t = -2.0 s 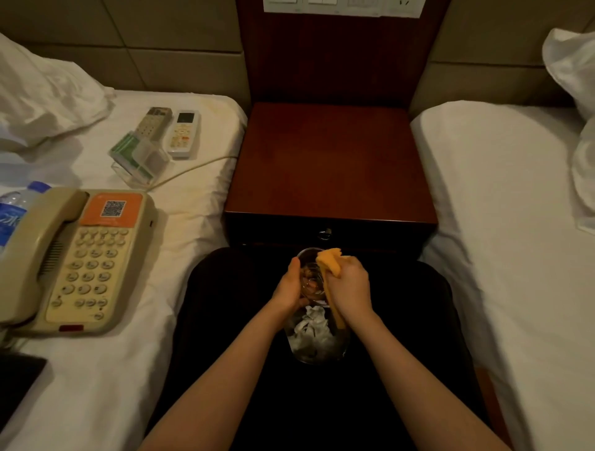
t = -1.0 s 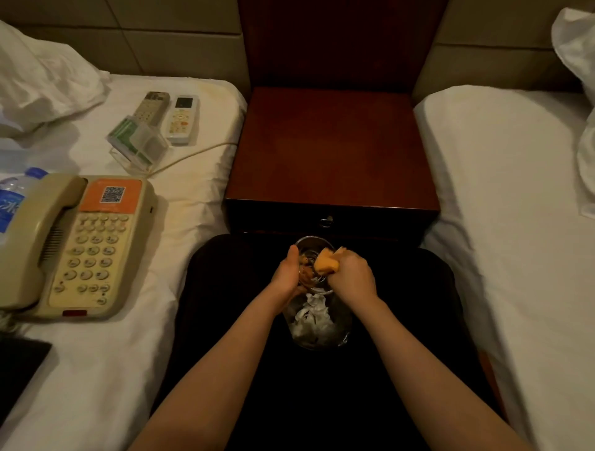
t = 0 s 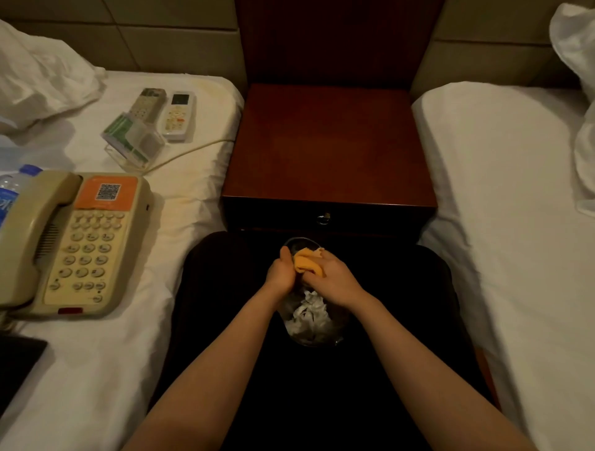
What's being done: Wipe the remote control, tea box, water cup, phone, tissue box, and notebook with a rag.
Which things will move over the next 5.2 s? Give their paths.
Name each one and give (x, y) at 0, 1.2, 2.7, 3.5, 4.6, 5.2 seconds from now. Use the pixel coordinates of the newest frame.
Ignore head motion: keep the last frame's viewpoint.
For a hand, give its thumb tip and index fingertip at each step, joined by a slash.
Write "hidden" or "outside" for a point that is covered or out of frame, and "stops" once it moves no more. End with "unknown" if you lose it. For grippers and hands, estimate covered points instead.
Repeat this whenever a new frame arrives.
orange rag: (309, 262) (341, 259) (338, 266) (313, 290) (291, 234) (212, 152)
clear glass ashtray: (302, 256) (314, 247) (314, 251) (316, 262) (289, 205) (163, 149)
left hand: (281, 245)/(304, 265) (295, 239)/(301, 244) (292, 231)/(300, 246) (313, 253)/(304, 259) (254, 188)/(262, 202) (113, 152)/(132, 159)
right hand: (301, 273)/(294, 260) (337, 240)/(329, 239) (336, 247)/(328, 248) (316, 272)/(310, 276) (290, 226)/(283, 227) (198, 128)/(192, 140)

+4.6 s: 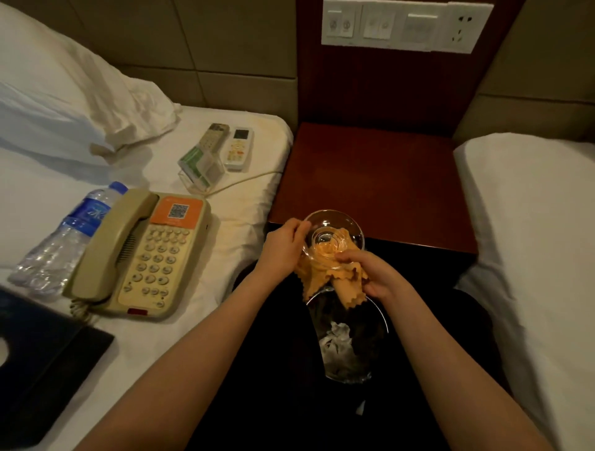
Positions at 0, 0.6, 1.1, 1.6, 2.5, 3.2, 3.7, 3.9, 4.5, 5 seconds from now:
orange rag: (333, 266) (271, 186) (231, 173) (238, 184) (122, 187) (92, 246) (141, 195) (138, 200) (123, 204) (137, 178)
clear glass ashtray: (332, 238) (228, 179) (154, 153) (171, 164) stops
left hand: (304, 220)/(308, 233) (190, 179)/(203, 186) (145, 148)/(139, 172) (160, 160)/(150, 177) (85, 236)/(92, 230) (68, 251)/(71, 235) (81, 268)/(80, 246) (79, 289)/(76, 276) (80, 295)/(71, 277) (91, 278)/(85, 267)
right hand: (332, 258)/(326, 258) (263, 165)/(256, 175) (227, 162)/(224, 163) (234, 175)/(234, 176) (110, 197)/(116, 178) (86, 284)/(83, 260) (106, 226)/(115, 213) (103, 239)/(113, 226) (62, 231)/(74, 234) (96, 219)/(111, 215)

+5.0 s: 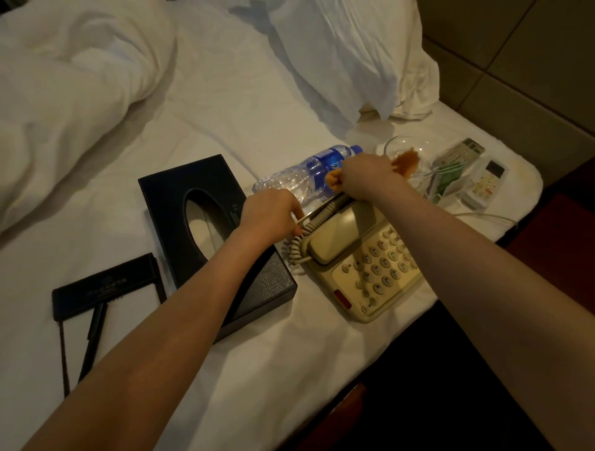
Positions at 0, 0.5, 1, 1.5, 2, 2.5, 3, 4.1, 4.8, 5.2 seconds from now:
orange rag: (400, 165) (358, 186) (327, 229) (341, 258) (385, 260) (382, 256) (422, 205) (444, 251) (497, 277) hidden
beige telephone: (364, 254) (364, 254) (364, 254) (364, 254) (364, 254) (364, 254) (364, 254) (373, 248) (432, 249) (450, 255)
left hand: (305, 226)/(303, 211) (299, 199)/(294, 184) (313, 196)/(319, 178) (331, 217)/(337, 206) (342, 223)/(350, 211) (361, 218)/(368, 206) (379, 216)/(367, 191) (347, 200)/(318, 226) (375, 203)/(362, 241) unknown
right hand: (336, 176)/(349, 181) (295, 208)/(309, 220) (313, 286)/(302, 270) (329, 310)/(320, 299) (365, 284)/(369, 252) (360, 288)/(358, 256) (424, 207)/(418, 190) (444, 251)/(442, 247) (471, 271)/(445, 256) unknown

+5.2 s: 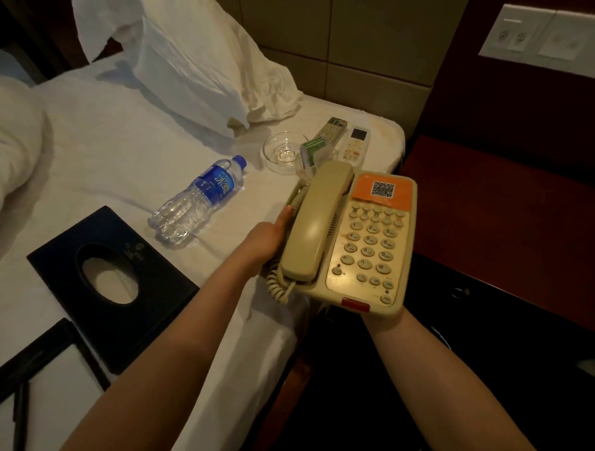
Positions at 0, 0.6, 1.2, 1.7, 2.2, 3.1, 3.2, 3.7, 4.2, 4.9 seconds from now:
orange rag: hidden hidden (372, 230) (342, 196) (328, 200) (236, 220) (213, 245) (172, 262) (184, 264) (377, 202)
beige telephone: (320, 214) (345, 213) (313, 216) (275, 220) (264, 225) (259, 244) stops
black tissue box: (109, 278) (109, 278) (109, 278) (109, 278) (109, 278) (109, 278) (109, 278) (119, 280) (108, 256) (308, 194)

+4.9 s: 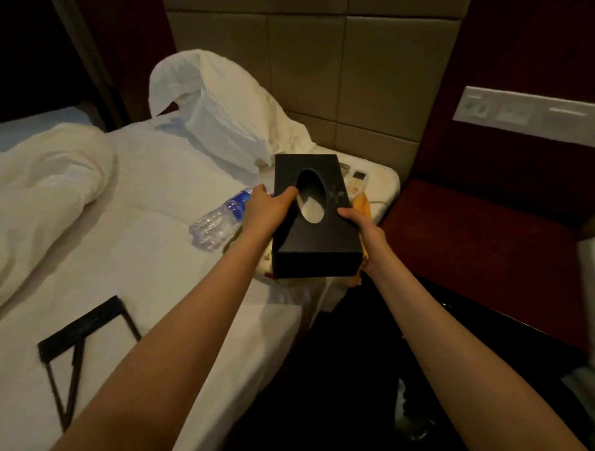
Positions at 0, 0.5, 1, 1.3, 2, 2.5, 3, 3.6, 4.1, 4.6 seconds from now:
orange rag: (362, 212) (481, 292) (497, 249) (449, 238) (443, 272) (435, 285) (441, 306) (497, 275) (525, 287) (501, 261)
black tissue box: (312, 206) (425, 273) (450, 296) (448, 323) (449, 323) (435, 272) (428, 273) (453, 305) (463, 322) (465, 336)
left hand: (294, 186)/(271, 187) (412, 288)/(413, 293) (428, 310)/(418, 303) (433, 319)/(418, 309) (438, 308)/(419, 308) (421, 277)/(414, 288) (421, 278)/(406, 290) (417, 307)/(423, 311) (429, 317)/(429, 312) (442, 334)/(438, 316)
right hand: (332, 212)/(338, 218) (447, 287)/(446, 296) (491, 242)/(511, 235) (440, 230)/(467, 227) (433, 271)/(430, 258) (419, 282)/(418, 267) (427, 319)/(421, 306) (499, 270)/(499, 259) (488, 247)/(500, 259) (461, 263)/(463, 267)

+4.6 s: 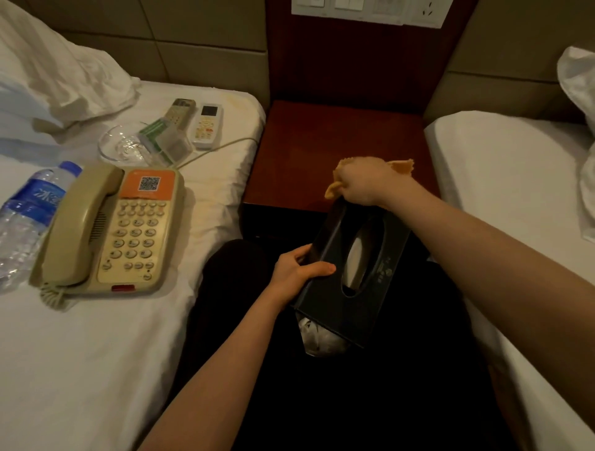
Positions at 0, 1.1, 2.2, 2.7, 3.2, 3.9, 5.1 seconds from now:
orange rag: (372, 172) (340, 168) (348, 238) (393, 241) (421, 212) (383, 224) (401, 197)
black tissue box: (358, 260) (360, 218) (363, 208) (358, 216) (338, 242) (335, 212) (315, 201)
left hand: (338, 269)/(331, 251) (295, 214)/(317, 227) (322, 217)/(339, 233) (348, 227)/(336, 232) (310, 254)/(312, 261) (324, 221)/(318, 232) (334, 198)/(307, 214)
right hand: (338, 187)/(341, 189) (305, 197)/(313, 200) (327, 266)/(320, 256) (388, 221)/(390, 213) (408, 185)/(404, 190) (383, 201)/(370, 208) (386, 195)/(384, 205)

